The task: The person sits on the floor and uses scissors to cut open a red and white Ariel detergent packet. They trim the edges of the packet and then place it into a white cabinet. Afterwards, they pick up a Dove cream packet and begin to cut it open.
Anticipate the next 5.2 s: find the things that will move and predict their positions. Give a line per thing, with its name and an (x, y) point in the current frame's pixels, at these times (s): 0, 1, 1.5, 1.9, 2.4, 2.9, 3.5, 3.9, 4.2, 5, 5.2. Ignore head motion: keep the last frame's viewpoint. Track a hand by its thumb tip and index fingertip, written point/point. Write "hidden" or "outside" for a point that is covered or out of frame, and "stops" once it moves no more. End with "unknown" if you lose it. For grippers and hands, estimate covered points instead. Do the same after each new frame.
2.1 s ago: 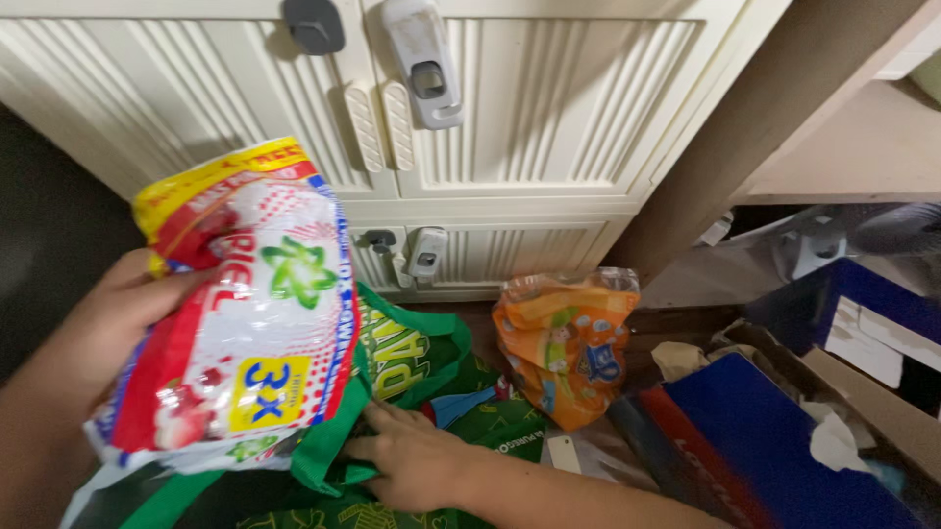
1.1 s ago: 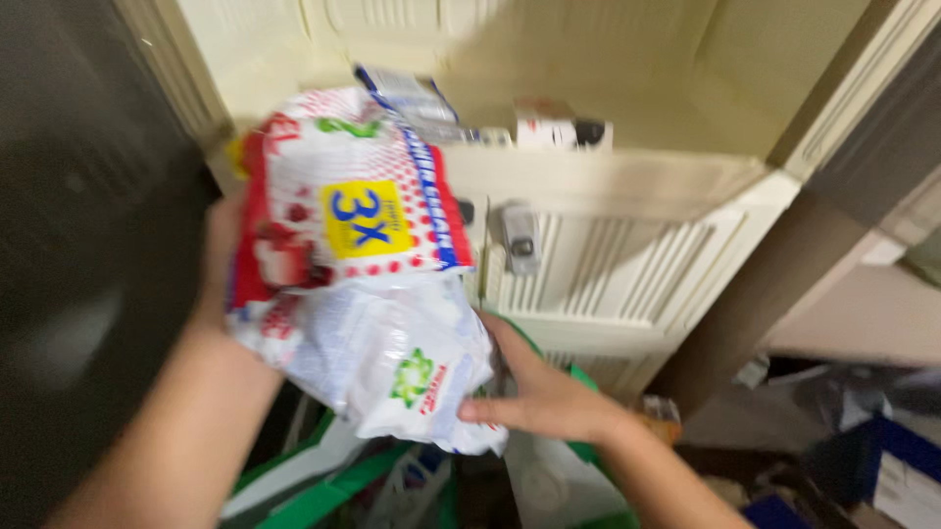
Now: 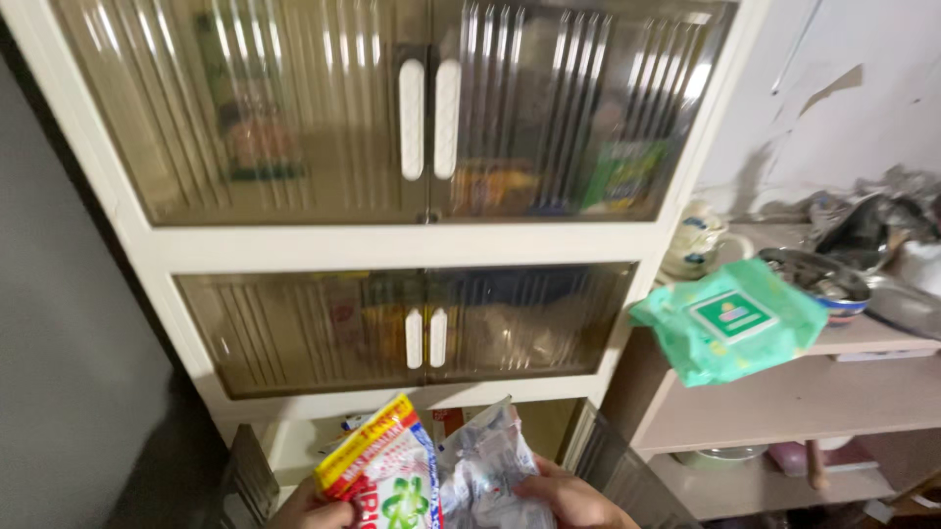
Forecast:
red and white Ariel detergent packet: (385, 478) (688, 453) (698, 442) (697, 439) (716, 457) (725, 438) outside outside outside outside outside
red and white Ariel detergent packet: (488, 473) (633, 419) (638, 413) (641, 411) (655, 417) (660, 390) (546, 490) outside outside outside outside
white-handled scissors: hidden (596, 296) (585, 306) (588, 285) (593, 257) (546, 272) (489, 484) outside outside outside outside
left hand: (365, 461)/(378, 437) (631, 330)/(630, 335) (580, 324)/(575, 313) (592, 328)/(592, 310) (600, 279)/(616, 263) (605, 293)/(592, 279) outside outside outside outside outside
right hand: (519, 491)/(495, 458) (676, 401)/(661, 368) (688, 398)/(658, 377) (689, 400)/(655, 379) (706, 415)/(668, 378) (716, 382)/(689, 356) (578, 528)/(576, 518) outside outside outside outside

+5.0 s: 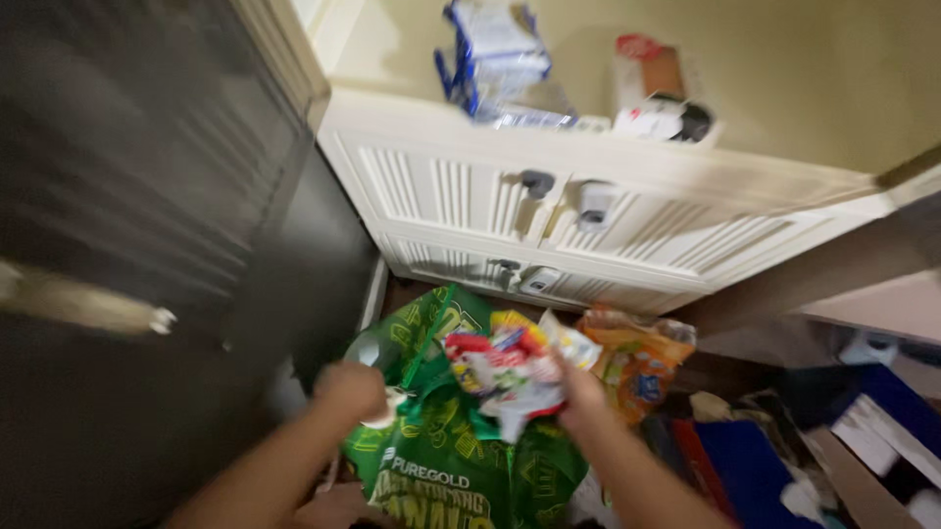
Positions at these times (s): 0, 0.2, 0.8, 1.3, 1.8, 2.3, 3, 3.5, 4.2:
red and white Ariel detergent packet: (500, 370) (485, 393) (483, 400) (455, 400) (487, 395) (488, 388) (473, 367) (470, 375) (521, 361)
red and white Ariel detergent packet: (563, 345) (528, 375) (521, 367) (538, 421) hidden hidden hidden hidden hidden
white-handled scissors: (385, 403) (378, 402) (472, 349) (513, 356) (487, 343) (437, 321) (405, 310) (404, 313) (484, 393)
left hand: (372, 405)/(359, 396) (354, 412)/(344, 394) (466, 377)/(460, 369) (514, 408)/(499, 386) (484, 411)/(488, 373) (434, 375)/(443, 345) (440, 358)/(442, 331) (412, 349)/(417, 336) (464, 436)/(453, 417)
right hand: (558, 350)/(546, 351) (512, 392)/(511, 385) (507, 387)/(506, 377) (543, 385)/(534, 378) (522, 386)/(508, 358) (564, 377)/(551, 368) (503, 409)/(480, 403) (524, 383)/(497, 370) (553, 370)/(512, 358)

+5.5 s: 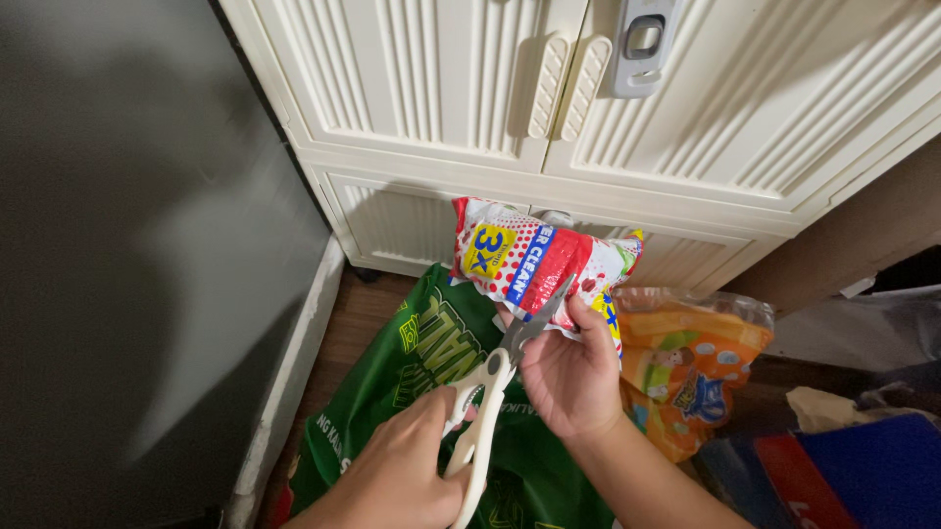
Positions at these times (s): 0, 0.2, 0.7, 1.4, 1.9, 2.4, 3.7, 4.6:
red and white Ariel detergent packet: (544, 269) (543, 269) (540, 269) (539, 271) (528, 286) (531, 291) (509, 352) (563, 371)
white-handled scissors: (497, 370) (492, 368) (494, 365) (491, 368) (488, 362) (493, 364) (453, 423) (434, 432)
left hand: (478, 463)/(466, 405) (471, 462)/(460, 414) (473, 461)/(466, 404) (467, 458)/(467, 410) (462, 458)/(462, 419) (465, 454)/(465, 434) (415, 495)/(421, 457) (371, 486)/(394, 448)
right hand: (581, 298)/(544, 264) (581, 297)/(542, 265) (574, 299)/(540, 277) (572, 304)/(544, 275) (553, 321)/(528, 299) (549, 326)/(524, 302) (587, 304)/(593, 315) (626, 375)/(586, 363)

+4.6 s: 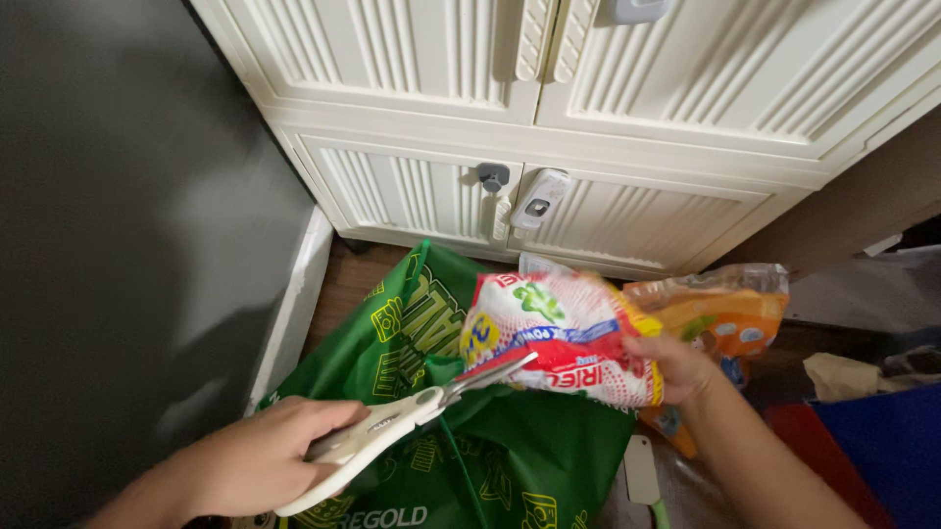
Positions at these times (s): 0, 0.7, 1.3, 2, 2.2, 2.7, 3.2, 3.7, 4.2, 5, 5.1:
red and white Ariel detergent packet: (559, 338) (607, 309) (596, 314) (585, 313) (582, 314) (567, 313) (557, 316) (550, 319) (544, 323) (524, 326) (524, 326)
white-handled scissors: (419, 406) (416, 382) (440, 397) (431, 388) (429, 385) (439, 380) (446, 380) (452, 377) (456, 377) (468, 377) (471, 376)
left hand: (352, 463)/(377, 423) (340, 431)/(373, 398) (365, 452)/(409, 389) (356, 430)/(394, 398) (349, 428)/(393, 386) (357, 429)/(396, 397) (374, 436)/(394, 402) (382, 432)/(412, 379) (380, 428)/(407, 389) (397, 433)/(403, 400) (399, 430)/(407, 397)
right hand: (625, 341)/(584, 329) (668, 308)/(622, 285) (663, 317)/(611, 285) (656, 312)/(607, 285) (655, 310)/(603, 285) (651, 290)/(592, 277) (663, 274)/(579, 273) (626, 278)/(555, 280) (609, 282)/(543, 288) (581, 293)/(521, 297) (576, 294)/(516, 301)

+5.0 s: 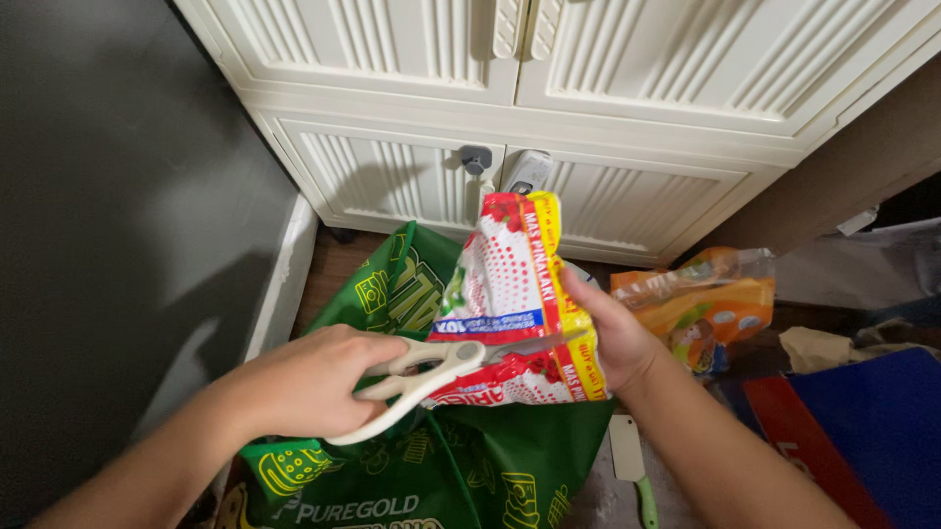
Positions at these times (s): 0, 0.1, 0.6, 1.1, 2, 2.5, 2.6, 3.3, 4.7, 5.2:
red and white Ariel detergent packet: (515, 306) (514, 306) (504, 261) outside hidden hidden hidden hidden hidden hidden
red and white Ariel detergent packet: (508, 322) (508, 322) (508, 322) (508, 322) (508, 322) (508, 322) (505, 323) (602, 95) (516, 326) (485, 453)
white-handled scissors: (459, 356) (461, 354) (466, 351) (367, 189) (486, 276) (519, 335) (517, 288) (428, 177) (398, 223) (421, 249)
left hand: (388, 411)/(394, 379) (390, 408)/(398, 376) (389, 398)/(412, 369) (368, 284)/(378, 252) (483, 352)/(477, 315) (465, 381)/(470, 356) (466, 339)/(480, 314) (493, 276)/(451, 231) (452, 315)/(443, 292) (457, 362)/(445, 335)
right hand: (570, 271)/(511, 277) (565, 272)/(506, 281) (573, 256)/(495, 270) outside (576, 202)/(539, 191) (582, 371)/(533, 317) (577, 414)/(529, 326) (659, 172)/(625, 148) (628, 279)/(641, 267) (509, 334)/(489, 341)

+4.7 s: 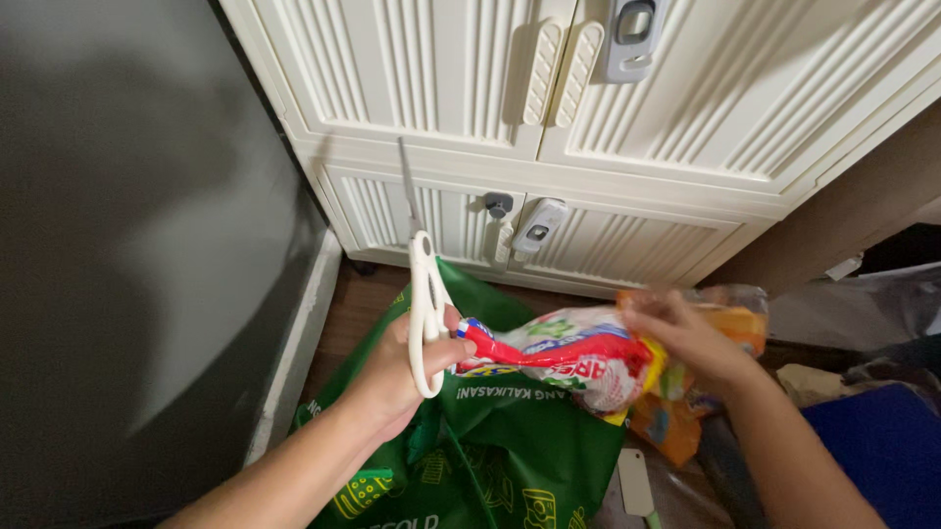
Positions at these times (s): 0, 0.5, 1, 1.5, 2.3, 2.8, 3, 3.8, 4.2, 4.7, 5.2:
red and white Ariel detergent packet: (566, 357) (558, 437) (536, 395) (544, 382) (637, 333) (634, 338) (626, 341) (607, 342) (614, 342) (614, 342) (622, 342)
white-handled scissors: (422, 264) (444, 288) (397, 270) (436, 287) (435, 373) (458, 381) (451, 381) (454, 380) (458, 380) (460, 380) (453, 377)
left hand: (470, 349)/(461, 327) (476, 392)/(464, 367) (447, 345)/(436, 331) (491, 363)/(477, 347) (391, 450)/(367, 417) (407, 460)/(395, 420) (403, 457)/(389, 412) (405, 450)/(387, 417) (413, 447)/(396, 410) (415, 448)/(398, 416) (405, 450)/(389, 413)
right hand: (627, 315)/(639, 304) (520, 367)/(499, 373) (568, 286)/(573, 268) (534, 330)/(502, 335) (599, 312)/(586, 308) (577, 320)/(566, 318) (568, 330)/(559, 317) (555, 326)/(552, 331) (559, 331)/(550, 318) (559, 329)/(551, 313) (564, 325)/(558, 324)

